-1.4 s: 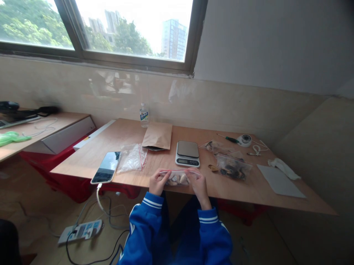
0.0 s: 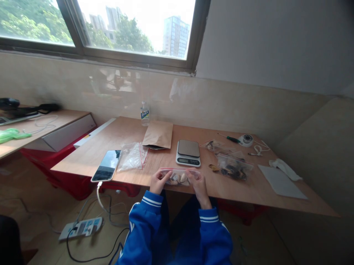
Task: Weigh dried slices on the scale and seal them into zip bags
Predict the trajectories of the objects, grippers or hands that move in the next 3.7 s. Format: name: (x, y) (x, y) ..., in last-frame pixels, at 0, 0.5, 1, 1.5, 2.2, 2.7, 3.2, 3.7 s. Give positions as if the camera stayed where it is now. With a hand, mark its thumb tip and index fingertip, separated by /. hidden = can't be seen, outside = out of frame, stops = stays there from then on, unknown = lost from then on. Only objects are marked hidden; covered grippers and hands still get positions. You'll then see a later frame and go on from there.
clear zip bag of dried slices: (178, 177) (178, 180) (178, 178) (178, 178) (178, 177) (179, 178) (229, 154) (229, 157)
left hand: (172, 172)/(171, 171) (174, 174)/(172, 174) (174, 173)/(173, 172) (175, 174)/(174, 175) (175, 172)/(173, 171) (174, 171)/(173, 171) (160, 165)/(164, 170) (163, 166)/(165, 172)
right hand: (186, 172)/(185, 171) (183, 174)/(182, 173) (182, 171)/(181, 171) (179, 174)/(183, 171) (178, 170)/(181, 168) (189, 166)/(188, 164) (243, 144)/(241, 146) (211, 170)/(208, 165)

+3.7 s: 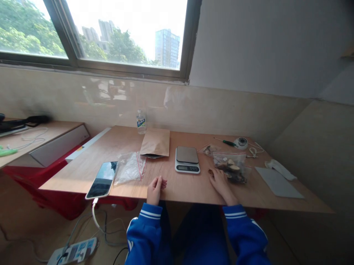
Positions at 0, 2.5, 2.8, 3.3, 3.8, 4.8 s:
small brown dried slices: (211, 173) (183, 152) stops
left hand: (163, 176)/(166, 182) (151, 156)/(151, 156) (153, 156)/(152, 156) (153, 157)/(153, 156) (154, 156)/(153, 156) (151, 155)/(150, 155)
right hand: (212, 176)/(208, 171) (154, 161)/(151, 157) (159, 165)/(153, 162) (163, 165)/(159, 160) (190, 157)/(187, 154) (155, 162)/(151, 162)

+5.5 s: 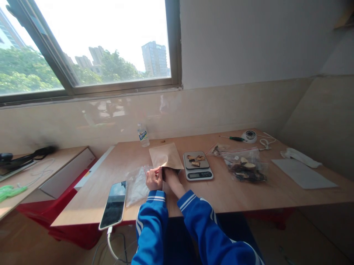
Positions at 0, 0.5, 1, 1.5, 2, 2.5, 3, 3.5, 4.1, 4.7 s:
right hand: (161, 170)/(159, 172) (166, 174)/(160, 175) (169, 175)/(162, 177) (196, 169)/(192, 169) (206, 161)/(203, 160) (195, 168)/(187, 159) (191, 172)/(183, 167) (165, 176)/(161, 171) (159, 170)/(160, 171) (181, 177)/(179, 169)

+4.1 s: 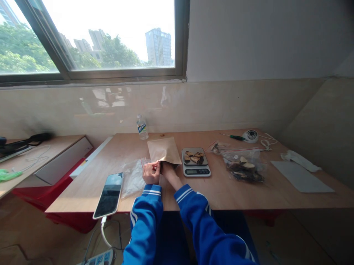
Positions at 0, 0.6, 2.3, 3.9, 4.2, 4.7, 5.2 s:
right hand: (156, 164)/(157, 165) (178, 173)/(177, 165) (154, 161)/(154, 159) (193, 164)/(187, 161) (164, 175)/(158, 168) (159, 167)/(159, 167) unknown

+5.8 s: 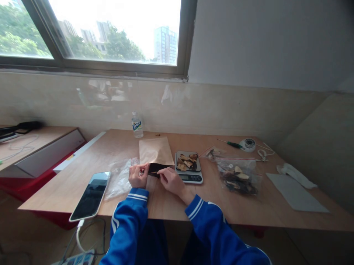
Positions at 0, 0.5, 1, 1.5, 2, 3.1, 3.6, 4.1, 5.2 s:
clear zip bag with red strip: hidden hidden hidden hidden hidden hidden hidden (130, 176) (176, 188)
left hand: (148, 164)/(147, 166) (149, 164)/(147, 165) (149, 164)/(147, 165) (149, 165)/(147, 165) (149, 165)/(147, 166) (147, 165)/(149, 159) (136, 175)/(135, 170) (135, 184)/(137, 181) (171, 192)/(168, 183)
right hand: (162, 175)/(158, 174) (204, 162)/(202, 159) (204, 163)/(201, 160) (201, 162)/(199, 162) (206, 162)/(202, 161) (207, 162)/(203, 162) (211, 162)/(207, 163) (217, 172)/(211, 170) (202, 172)/(202, 168)

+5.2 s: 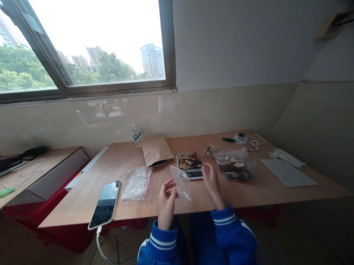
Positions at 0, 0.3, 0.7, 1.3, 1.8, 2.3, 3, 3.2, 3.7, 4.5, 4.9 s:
clear zip bag with red strip: (181, 183) (170, 183) (173, 184) (170, 189) (165, 191) (164, 190) (161, 191) (164, 191) (166, 191) (166, 193) (162, 193)
dark-edged dried slice: hidden (198, 161) (205, 159) (179, 182) (169, 191) (168, 192) (165, 195) (169, 192) (170, 193) hidden hidden
dark-edged dried slice: hidden hidden hidden hidden (188, 167) (191, 185) (162, 190) (166, 188) (168, 189) hidden hidden
handful of dried slices: (189, 161) (189, 161) (189, 161) (189, 161) (189, 161) (189, 161) (189, 161) (186, 161) (187, 160) (170, 181) (163, 193)
left hand: (177, 186)/(173, 180) (167, 187)/(162, 182) (170, 184)/(165, 181) (173, 185)/(169, 182) (161, 185)/(158, 182) (162, 184)/(159, 180) (158, 185)/(157, 181) (161, 184)/(158, 180) (166, 186)/(163, 179) (162, 184)/(159, 180) (156, 186)/(154, 182)
right hand: (202, 166)/(202, 163) (196, 161)/(197, 158) (202, 160)/(203, 160) (180, 188)/(177, 181) (189, 169)/(184, 167) (189, 184)/(188, 182) (185, 168)/(184, 164) (182, 165)/(184, 161) (188, 163)/(186, 160) (167, 185)/(167, 170) (183, 158)/(186, 151)

